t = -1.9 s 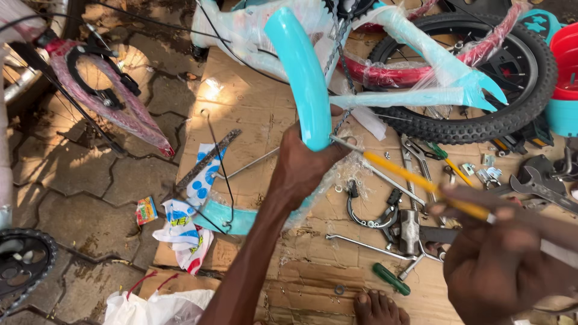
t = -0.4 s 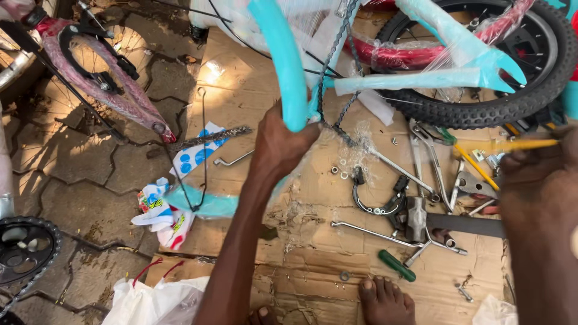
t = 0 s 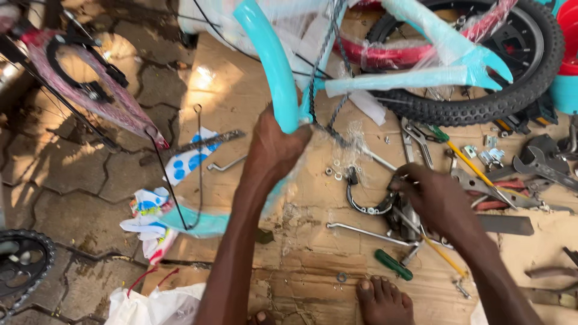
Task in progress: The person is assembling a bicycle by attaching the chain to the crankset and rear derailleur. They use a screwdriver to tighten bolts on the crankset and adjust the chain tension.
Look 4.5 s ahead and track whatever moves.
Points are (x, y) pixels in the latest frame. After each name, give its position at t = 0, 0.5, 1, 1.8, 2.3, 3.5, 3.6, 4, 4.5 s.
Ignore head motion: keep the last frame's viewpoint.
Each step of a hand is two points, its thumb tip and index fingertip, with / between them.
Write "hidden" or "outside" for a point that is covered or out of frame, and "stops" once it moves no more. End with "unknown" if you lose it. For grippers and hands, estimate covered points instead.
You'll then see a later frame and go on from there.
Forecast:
turquoise mudguard with wire stay: (289, 158) (348, 110) outside (452, 157) (473, 183) (469, 201) (475, 202) (471, 199) (471, 199)
turquoise bicycle frame with crankset: (330, 18) (330, 18) (330, 18) (352, 20) (317, 14) (256, 27) (255, 26) (273, 36) (285, 37)
black bicycle chain: (318, 77) (318, 77) (318, 77) (318, 77) (318, 77) (318, 77) (318, 77) (318, 77) (265, 80)
left hand: (306, 129)/(295, 107) outside (315, 41)/(319, 46) outside (343, 3)/(326, 16) (296, 13)/(283, 10) (293, 12)/(283, 12) (265, 39)/(276, 46) (294, 130)/(274, 119)
right hand: (398, 186)/(402, 180) (367, 233)/(357, 215) (557, 159)/(565, 157) (446, 179)/(447, 162) (429, 196)/(436, 176) (510, 220)/(483, 206) (517, 209)/(490, 197) (415, 92)/(425, 76) (409, 79)/(420, 71)

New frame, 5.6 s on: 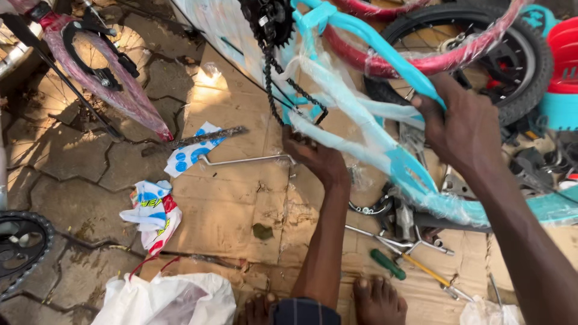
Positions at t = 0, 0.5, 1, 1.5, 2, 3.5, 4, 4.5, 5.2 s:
turquoise bicycle frame with crankset: (303, 59) (306, 66) (304, 66) (310, 69) (308, 63) (317, 63) (321, 66) (323, 63) (320, 50)
black bicycle chain: (271, 95) (275, 99) (286, 114) (295, 110) (289, 106) (298, 84) (302, 89) (321, 104) (347, 139)
left hand: (319, 134)/(299, 128) (296, 134)/(290, 129) (314, 147)/(306, 143) (366, 143)/(351, 144) (327, 149)/(317, 135) (351, 98)/(298, 92) (361, 100)/(316, 100) (368, 99)/(314, 96) (365, 92)/(347, 92)
right hand: (416, 104)/(423, 96) (414, 102)/(423, 92) (414, 104)/(424, 98) (415, 103)/(423, 99) (417, 100)/(424, 90) (409, 117)/(441, 73) (355, 180)/(367, 161) (381, 212)/(386, 203) (410, 218)/(412, 203)

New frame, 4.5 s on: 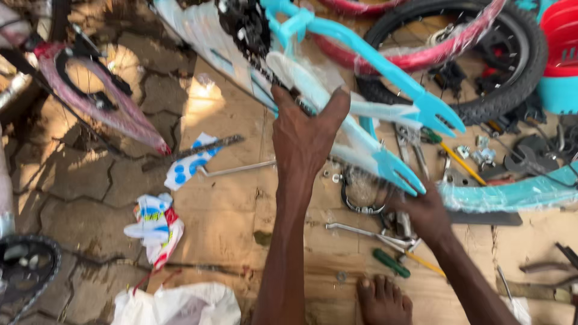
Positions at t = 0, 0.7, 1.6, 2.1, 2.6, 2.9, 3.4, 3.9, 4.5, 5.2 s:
turquoise bicycle frame with crankset: (284, 70) (277, 58) (268, 39) (262, 39) (256, 56) stops
black bicycle chain: (303, 104) (333, 137) (350, 128) (328, 120) (305, 111) (308, 117) (323, 119) (338, 127) (321, 71) (299, 179)
left hand: (345, 97)/(293, 97) (341, 91)/(325, 91) (355, 88)/(339, 82) (330, 69)/(324, 83) (220, 45)/(244, 54) (258, 81)/(258, 82) (235, 87)/(218, 72) (205, 26)/(207, 18) outside (186, 187)/(196, 192)
right hand: (373, 208)/(377, 199) (401, 213)/(403, 197) (439, 196)/(453, 178) (391, 152)/(394, 117) (363, 168)/(362, 138) (375, 154)/(372, 152) (392, 173)/(414, 165) (466, 156)/(472, 130) (446, 155)/(453, 149) (416, 148)/(403, 144)

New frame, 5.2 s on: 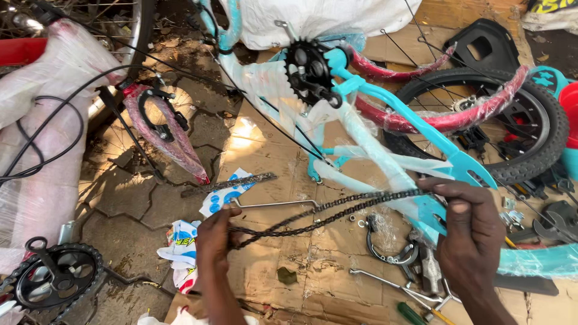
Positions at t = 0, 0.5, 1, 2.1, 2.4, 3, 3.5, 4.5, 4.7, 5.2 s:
turquoise mudguard with wire stay: (510, 262) (510, 262) (494, 243) (437, 212) (418, 191) (434, 213) (446, 221) (415, 203) (414, 204) (413, 187)
turquoise bicycle frame with crankset: (330, 108) (350, 107) (354, 100) (334, 95) (339, 99) (346, 98) (349, 97) (346, 83) (340, 89) (349, 90)
black bicycle chain: (330, 215) (377, 203) (366, 188) stops
left hand: (226, 209)/(232, 215) (382, 132)/(355, 118) (359, 116)/(351, 117) (361, 110)/(342, 115) (363, 112)/(354, 105) (376, 104)/(337, 103) (378, 107)/(337, 107) (373, 97)/(334, 93) (367, 106)/(349, 87) (356, 109)/(346, 98)
right hand: (454, 197)/(441, 192) (449, 209)/(433, 193) (467, 257)/(467, 239) (387, 203)/(388, 202) (377, 194)/(377, 188) (408, 215)/(406, 193) (432, 223)/(413, 197) (374, 194)/(378, 184) (372, 198)/(374, 186) (413, 297)/(405, 287)

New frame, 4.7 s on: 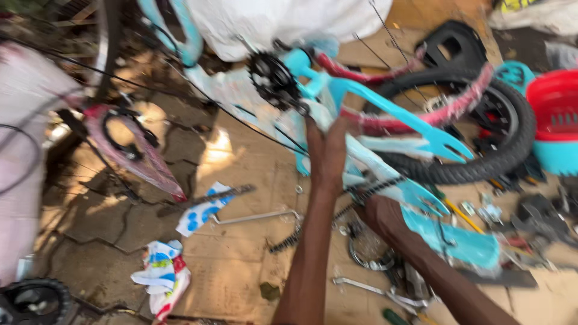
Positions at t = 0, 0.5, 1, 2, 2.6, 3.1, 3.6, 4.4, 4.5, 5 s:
turquoise mudguard with wire stay: (397, 212) (389, 202) (388, 199) (383, 206) (380, 209) (377, 205) (372, 203) (382, 203) stops
turquoise bicycle frame with crankset: (307, 108) (295, 112) (291, 115) (320, 101) (315, 106) (310, 103) (308, 107) (315, 103) (315, 100) (315, 98)
left hand: (341, 119)/(324, 100) (330, 123)/(320, 111) (318, 130)/(318, 132) (346, 113)/(338, 111) (347, 119)/(342, 101) (338, 108)/(344, 111) (333, 111)/(338, 113) (341, 110)/(348, 128) (340, 110)/(346, 118) (340, 109)/(345, 117)
right hand: (356, 207)/(357, 195) (400, 310)/(392, 300) (417, 202)/(398, 189) (499, 234)/(496, 226) (337, 290)/(332, 282) (386, 110)/(374, 94) (349, 102)/(343, 95) stops

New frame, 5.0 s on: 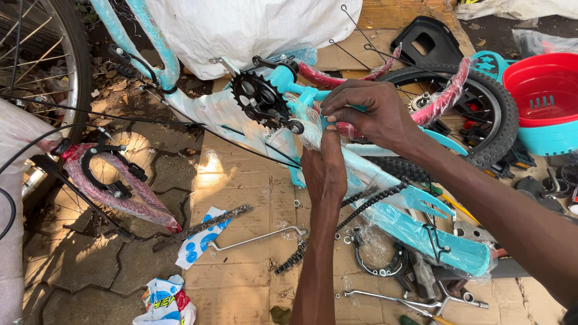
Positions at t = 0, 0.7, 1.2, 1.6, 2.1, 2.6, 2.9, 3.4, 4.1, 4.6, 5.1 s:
turquoise bicycle frame with crankset: (303, 117) (305, 118) (302, 124) (305, 122) (296, 124) (312, 129) (316, 138) (314, 127) (310, 118) (303, 125) (301, 124)
scrap of clear plastic wrap: (305, 110) (305, 110) (294, 138) (312, 168) (280, 158) hidden hidden hidden hidden hidden hidden
left hand: (330, 127)/(335, 132) (332, 126)/(337, 134) (323, 137)/(310, 136) (296, 182)/(302, 173) (285, 167)/(277, 162) (298, 205)/(299, 203) (322, 257)/(323, 253) (333, 290)/(332, 284) (293, 131)/(294, 125) (299, 120)/(300, 112) (306, 121)/(301, 117)
right hand: (333, 118)/(327, 112) (334, 115)/(329, 109) (323, 112)/(318, 109) (322, 113)/(318, 106) (308, 117)/(309, 103) (326, 124)/(324, 113) (373, 272)/(370, 254) outside/(389, 322) (323, 108)/(315, 87) (319, 110)/(309, 89) (318, 110)/(309, 90)

